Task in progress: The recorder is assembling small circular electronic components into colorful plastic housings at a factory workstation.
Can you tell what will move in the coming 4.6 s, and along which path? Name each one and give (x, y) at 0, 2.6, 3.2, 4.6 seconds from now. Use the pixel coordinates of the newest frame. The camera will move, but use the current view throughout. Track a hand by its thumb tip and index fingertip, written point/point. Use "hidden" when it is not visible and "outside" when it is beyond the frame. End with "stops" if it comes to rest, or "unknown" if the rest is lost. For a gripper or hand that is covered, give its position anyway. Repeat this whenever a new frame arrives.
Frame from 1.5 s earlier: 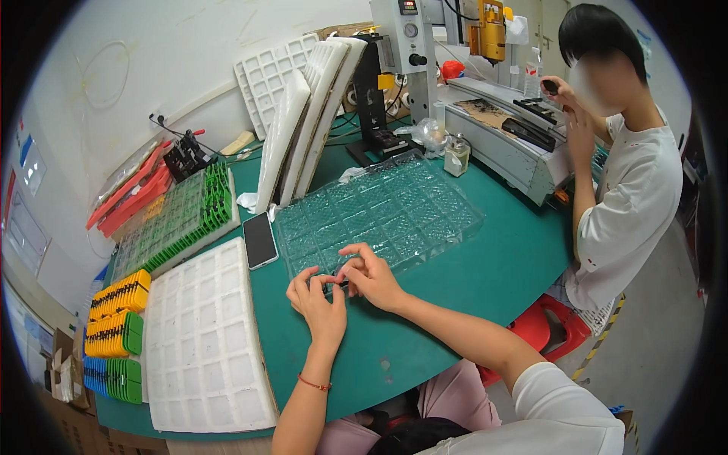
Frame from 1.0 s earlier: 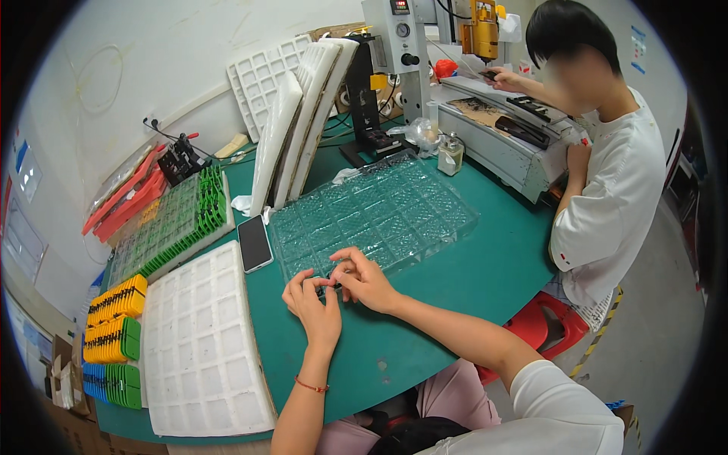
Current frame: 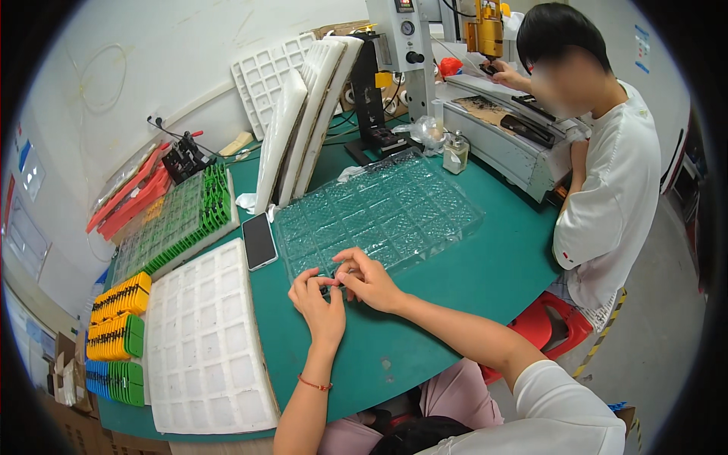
left hand: (333, 288)/(330, 283) (333, 286)/(322, 271) (310, 286)/(298, 270) (316, 291)/(306, 277)
right hand: (342, 276)/(337, 260) (344, 284)/(342, 280) (357, 268)/(346, 257) (356, 274)/(353, 254)

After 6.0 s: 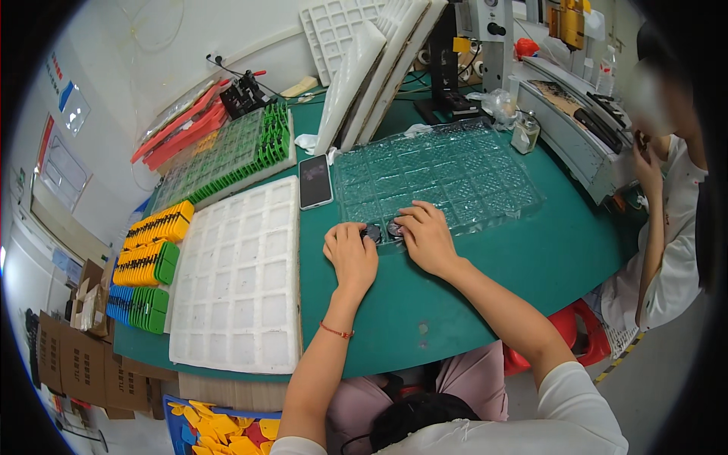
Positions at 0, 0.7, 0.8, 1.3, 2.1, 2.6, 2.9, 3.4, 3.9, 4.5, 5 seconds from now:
round black smartwatch body: hidden (673, 275) (673, 275) (673, 275) (548, 299) (412, 194) (378, 190) (374, 220) (371, 223) (377, 225) (377, 232)
right hand: (404, 230)/(401, 221) (461, 308)/(459, 290) (484, 304)/(483, 286) (505, 296)/(515, 272) (456, 273)/(483, 218) (397, 283)/(399, 224) (409, 264)/(416, 253) (417, 251)/(423, 248) (415, 269)/(424, 263) (417, 256)/(426, 251) (416, 257)/(424, 253)

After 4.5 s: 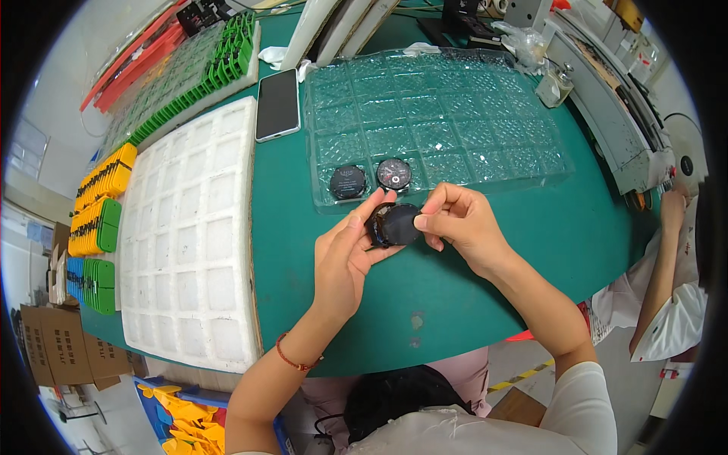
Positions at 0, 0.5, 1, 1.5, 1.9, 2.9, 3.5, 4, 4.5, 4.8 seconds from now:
round black smartwatch body: (391, 225) (385, 233) (381, 237) (381, 238) (384, 238) (415, 235) (419, 241) (435, 239) (445, 242) (444, 242)
left hand: (354, 213)/(381, 191) (359, 214)/(388, 194) (360, 216)/(391, 196) (363, 217)/(391, 195) (367, 219)/(391, 195) (405, 251)/(397, 211) (406, 257)/(401, 250) (407, 253)/(398, 229) (403, 250)/(395, 228) (399, 251)/(388, 235)
right hand: (418, 221)/(432, 216) (417, 223)/(428, 217) (416, 224)/(430, 220) (417, 225)/(429, 219) (415, 227)/(429, 221) (411, 246)/(411, 224) (412, 251)/(417, 236) (410, 246)/(420, 230) (399, 268)/(413, 209) (400, 258)/(407, 228)

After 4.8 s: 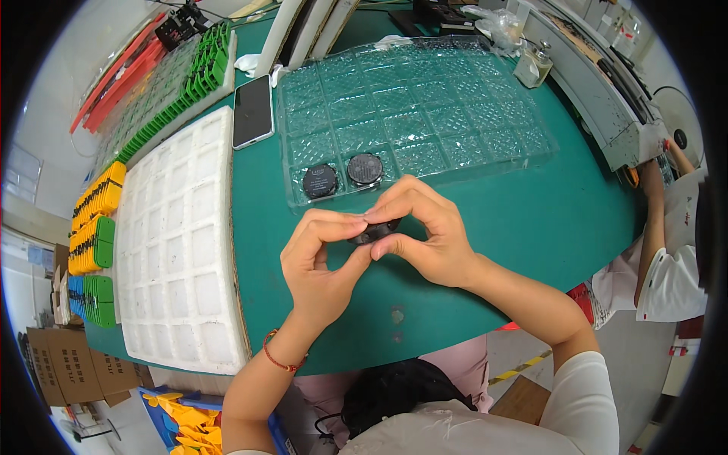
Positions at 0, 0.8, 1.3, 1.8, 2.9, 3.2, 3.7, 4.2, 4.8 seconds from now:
round black smartwatch body: (373, 231) (390, 244) (388, 240) (379, 228) (370, 227) stops
left hand: (373, 245)/(358, 230) (379, 257)/(371, 247) (380, 252)/(369, 242) (372, 244)/(360, 231) (365, 230)/(356, 216) (364, 234)/(356, 218) (365, 237)/(356, 218) (366, 237)/(357, 218) (367, 233)/(354, 223)
right hand: (372, 252)/(377, 221) (384, 260)/(393, 240) (381, 258)/(393, 237) (374, 249)/(381, 225) (382, 222)/(381, 215) stops

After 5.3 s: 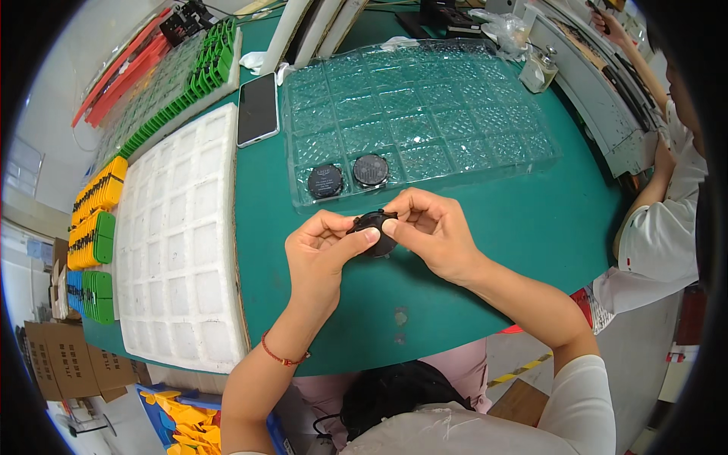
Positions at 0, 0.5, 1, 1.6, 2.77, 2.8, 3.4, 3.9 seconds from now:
round black smartwatch body: (375, 233) (379, 230) (187, 354) outside outside outside outside hidden
green plastic clamp: hidden hidden hidden hidden (212, 449) (213, 454) (165, 450) outside
left hand: (369, 234)/(355, 227) (374, 229)/(362, 221) (174, 375)/(178, 329) outside outside outside outside outside
right hand: (386, 228)/(385, 219) (390, 223)/(389, 214) (289, 359)/(257, 325) (241, 411)/(235, 406) (215, 447)/(206, 444) (217, 450)/(206, 448) (162, 445)/(157, 441) (208, 431)/(198, 437)

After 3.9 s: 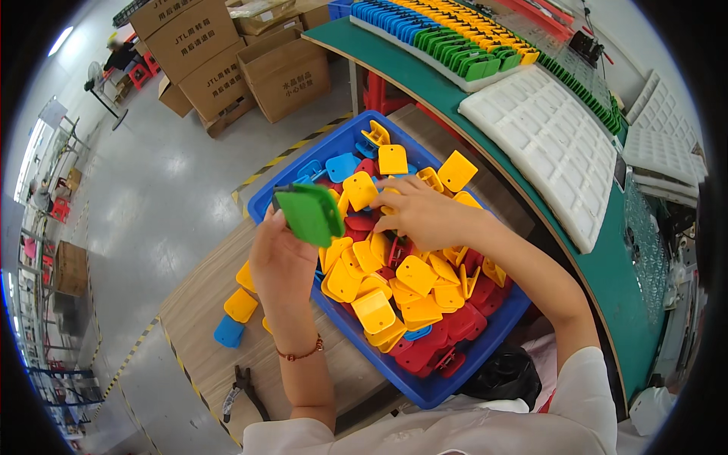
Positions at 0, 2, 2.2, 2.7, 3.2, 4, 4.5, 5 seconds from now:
green plastic clamp: (309, 214) (651, 229) (649, 224) (582, 115) hidden hidden hidden hidden
green plastic clamp: hidden (671, 206) (667, 203) (597, 112) (540, 69) (542, 76) (538, 78) (582, 107)
left hand: (278, 217)/(287, 196) (662, 224)/(653, 194) (660, 218)/(651, 192) (593, 119)/(584, 102) (534, 70)/(533, 59) (534, 65)/(543, 64) (532, 72)/(539, 71) (575, 105)/(584, 103)
right hand: (408, 237)/(378, 226) (682, 200)/(668, 191) (678, 199)/(664, 190) (639, 219)/(637, 206) (611, 245)/(618, 233) (609, 247)/(614, 237) (585, 258)/(587, 228) (582, 255)/(586, 225)

